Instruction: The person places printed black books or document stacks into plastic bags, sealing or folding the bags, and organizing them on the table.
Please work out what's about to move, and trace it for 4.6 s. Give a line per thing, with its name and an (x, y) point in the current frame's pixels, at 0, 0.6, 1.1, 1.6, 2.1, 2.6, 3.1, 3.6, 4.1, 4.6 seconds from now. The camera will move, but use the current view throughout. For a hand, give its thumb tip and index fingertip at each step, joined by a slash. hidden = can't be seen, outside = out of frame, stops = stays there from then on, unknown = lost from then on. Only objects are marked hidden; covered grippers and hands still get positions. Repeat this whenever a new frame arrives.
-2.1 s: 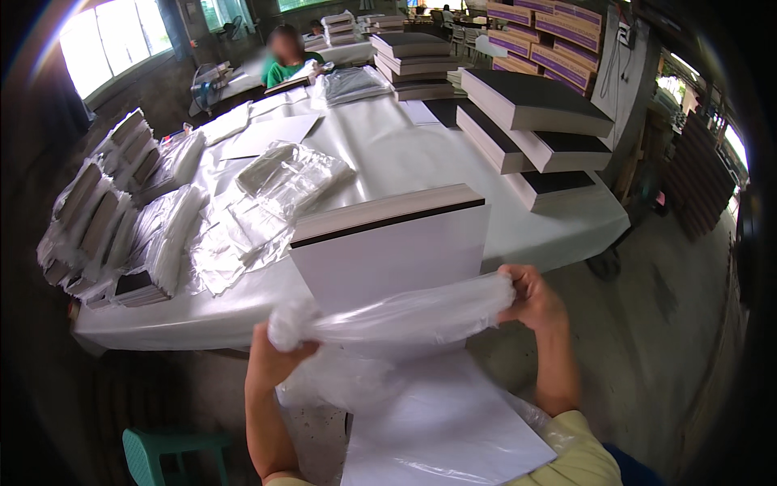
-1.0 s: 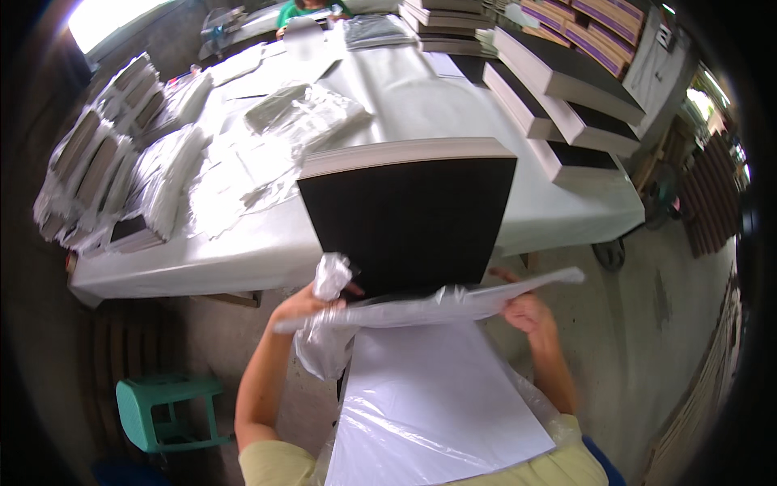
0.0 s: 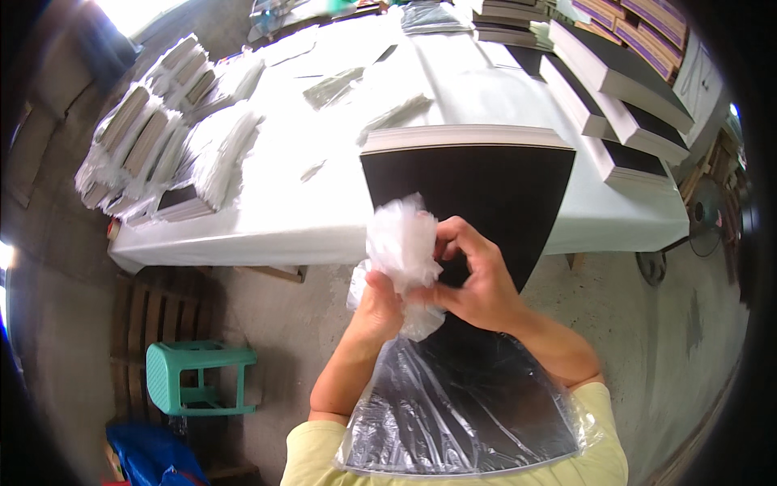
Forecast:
bunch of clear plastic bags: (401, 261) (425, 267) (408, 266) (435, 256) (437, 269) (262, 257) (330, 314) (340, 288) (365, 218) (364, 286)
clear plastic bag: hidden hidden hidden hidden (492, 280) (415, 306) (496, 299) (468, 271) (493, 207) (486, 286)
thin black and white sheet set: (471, 207) (471, 207) (471, 207) (471, 207) (471, 207) (471, 207) (471, 207) (471, 207) (479, 228) (472, 303)
left hand: (370, 280)/(414, 223) (459, 278)/(449, 253) (425, 253)/(427, 255) (496, 262)/(475, 212) (455, 301)/(461, 274) (314, 293)/(328, 257) (375, 373)/(401, 341) (371, 312)/(382, 266) (360, 207)/(358, 175) (388, 283)/(405, 262)
right hand: (414, 286)/(423, 240) (458, 243)/(461, 239) (493, 212)/(494, 181) (491, 221)/(493, 222) (541, 204)/(535, 239) (584, 293)/(519, 287) (628, 304)/(562, 253) (563, 302)/(557, 248) (566, 194)/(580, 160) (620, 277)/(617, 240)

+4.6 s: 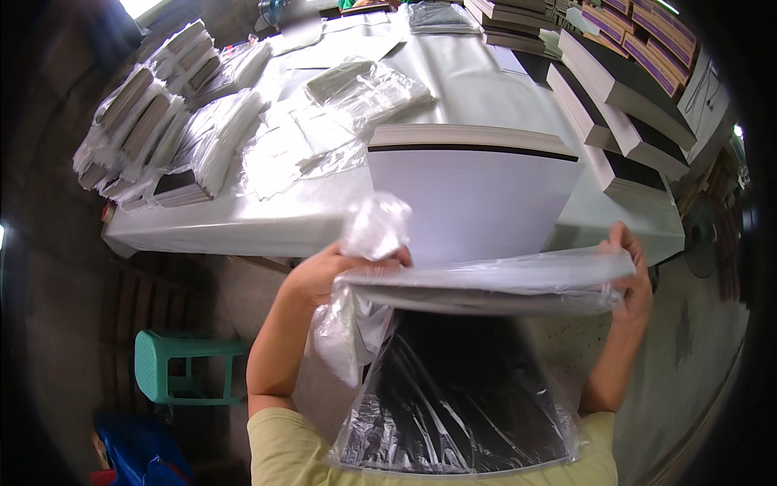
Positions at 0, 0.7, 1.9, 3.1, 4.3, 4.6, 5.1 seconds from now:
bunch of clear plastic bags: (362, 279) (358, 287) (405, 273) (352, 259) (347, 238) (308, 292) (297, 246)
clear plastic bag: (486, 286) (459, 334) (476, 398) stops
clear plastic bag: hidden hidden hidden (456, 269) (452, 295) (419, 317) (451, 279)
thin black and white sheet set: (474, 301) (462, 331) (471, 396) stops
left hand: (386, 278)/(404, 258) (375, 297)/(375, 293) (390, 288)/(414, 230) (406, 257)/(388, 227) (355, 251)/(386, 216) (363, 319)/(399, 279) (315, 273)/(314, 223)
right hand: (617, 283)/(616, 246) (537, 304)/(518, 313) (421, 265)/(419, 240) (489, 230)/(498, 232) (568, 299)/(533, 295) (598, 288)/(563, 274) (566, 319)/(535, 243)

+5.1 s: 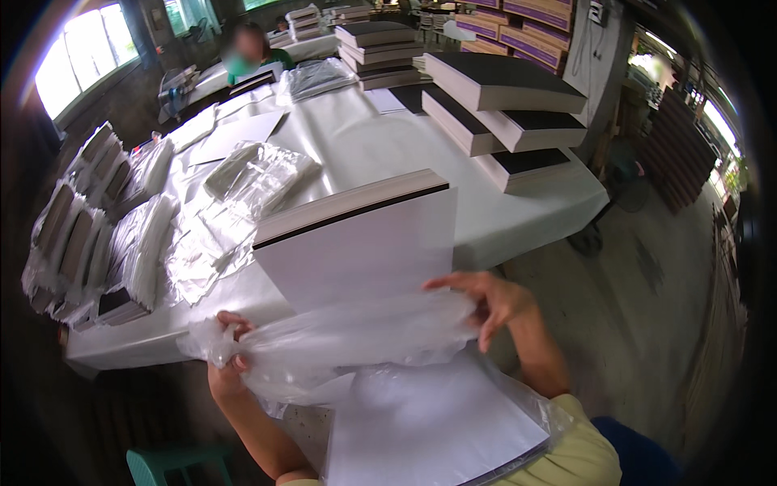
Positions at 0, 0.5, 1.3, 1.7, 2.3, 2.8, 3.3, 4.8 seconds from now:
bunch of clear plastic bags: (225, 346) (270, 313) (310, 370) (313, 377) (303, 355) (327, 346) (324, 348) (343, 318)
clear plastic bag: (358, 340) (360, 246) (405, 334) (440, 441) (426, 442) stops
thin black and white sheet set: (364, 255) (367, 282) (407, 336) (440, 437) (424, 440) stops
left hand: (245, 366)/(234, 321) (268, 278)/(246, 244) (328, 347)/(334, 338) (330, 363)/(330, 361) (305, 358)/(301, 298) (303, 321)/(322, 306) (311, 324)/(324, 298) (368, 287)/(368, 281)
right hand: (484, 336)/(431, 279) (466, 209)/(462, 182) (479, 299)/(466, 287) (456, 329)/(458, 326) (335, 333)/(333, 318) (362, 286)/(361, 290) (355, 310)/(355, 296) (396, 274)/(399, 293)

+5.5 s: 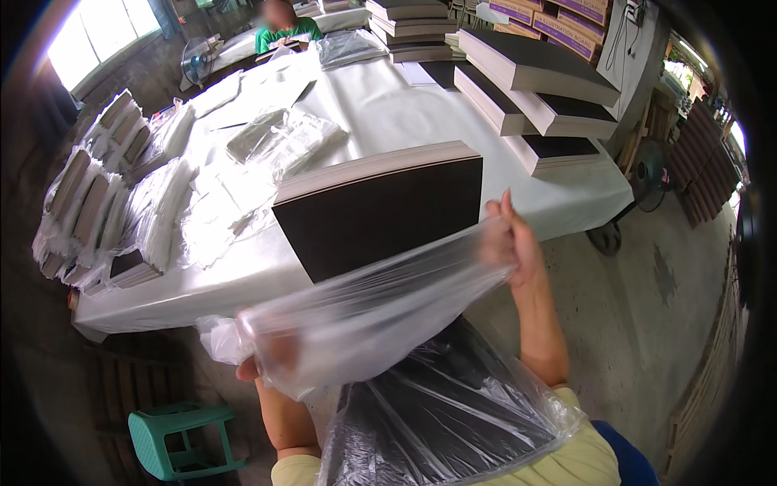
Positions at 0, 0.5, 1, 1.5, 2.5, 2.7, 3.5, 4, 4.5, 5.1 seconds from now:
bunch of clear plastic bags: (231, 340) (225, 343) (252, 343) (283, 257) (324, 343) (326, 335) (341, 291) (359, 295) (338, 303) (382, 284)
clear plastic bag: (376, 313) (342, 364) (369, 319) (381, 226) (431, 392) (436, 397) (431, 412) stops
clear plastic bag: hidden hidden hidden hidden hidden hidden hidden hidden (395, 286) (422, 288)
thin black and white sheet set: (386, 221) (386, 221) (386, 221) (381, 261) (431, 392) (436, 397) (431, 408) stops
left hand: (250, 358)/(267, 326) (277, 372)/(289, 342) (270, 357)/(271, 318) (282, 248)/(269, 203) (344, 343)/(343, 332) (343, 332)/(340, 329) (341, 275)/(330, 249) (388, 291)/(368, 258) (349, 275)/(347, 273) (417, 274)/(409, 260)
right hand: (507, 203)/(491, 235) (545, 286)/(478, 288) (516, 341)/(461, 282) (484, 198)/(481, 150) (470, 316)/(468, 311) (468, 311)/(469, 304) (383, 257)/(387, 258) (411, 245)/(418, 246) (421, 236)/(427, 211) (418, 251)/(422, 232)

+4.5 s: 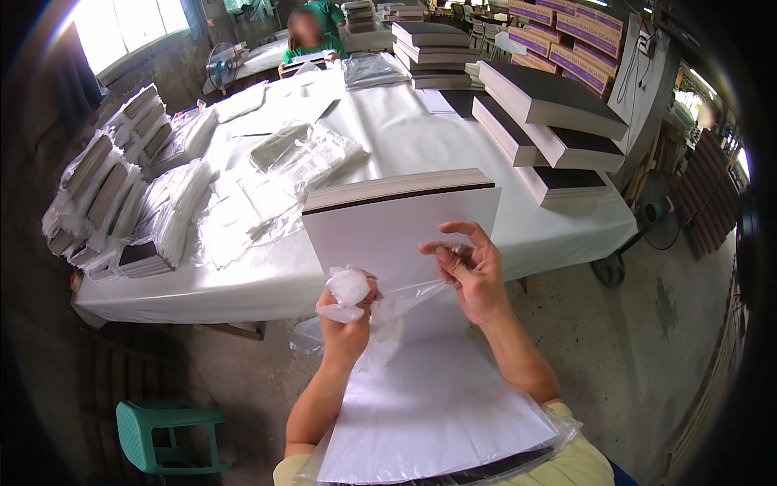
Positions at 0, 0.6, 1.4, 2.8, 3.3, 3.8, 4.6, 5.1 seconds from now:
bunch of clear plastic bags: (354, 310) (398, 295) (386, 300) (350, 362) (325, 355) (306, 328) (298, 307) (325, 348)
clear plastic bag: (410, 298) (435, 302) (423, 302) (481, 330) (466, 314) (415, 301) (422, 281) (445, 341)
thin black and white sheet set: (403, 249) (403, 249) (403, 249) (403, 249) (403, 249) (403, 249) (408, 295) (438, 342)
left hand: (368, 284)/(366, 283) (432, 288)/(425, 274) (411, 274)/(405, 267) (316, 385)/(350, 338) (342, 382)/(357, 345) (326, 330)/(322, 293) (322, 279)/(318, 272) (355, 332)/(359, 321)
right hand: (439, 252)/(445, 230) (435, 266)/(439, 249) (435, 262)/(436, 264) (554, 350)/(510, 335) (551, 249)/(499, 242) (504, 266)/(503, 253) (532, 241)/(533, 232) (494, 317)/(480, 307)

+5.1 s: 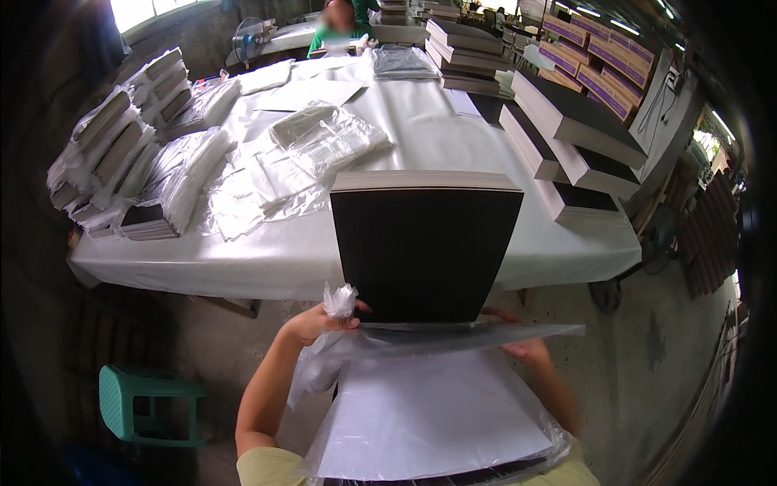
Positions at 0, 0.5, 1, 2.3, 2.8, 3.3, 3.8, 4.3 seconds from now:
bunch of clear plastic bags: (328, 334) (326, 333) (369, 285) (411, 293) (403, 286) (355, 309) (320, 292) (398, 306)
clear plastic bag: (449, 340) (431, 417) (435, 421) stops
clear plastic bag: hidden hidden hidden hidden (437, 276) (441, 288) (431, 304) (441, 300)
thin black and white sheet set: (443, 340) (430, 411) (436, 418) stops
left hand: (361, 321)/(366, 310) (339, 334)/(337, 335) (343, 296)/(381, 219) (432, 273)/(429, 262) (403, 259)/(415, 260) (357, 275)/(342, 281) (448, 313)/(427, 228) (431, 283)/(406, 271)
right hand: (497, 323)/(484, 311) (466, 338)/(467, 331) (438, 303)/(443, 274) (436, 263)/(450, 234) (447, 259)/(453, 255) (502, 235)/(498, 235) (456, 272)/(454, 263) (451, 263)/(466, 264)

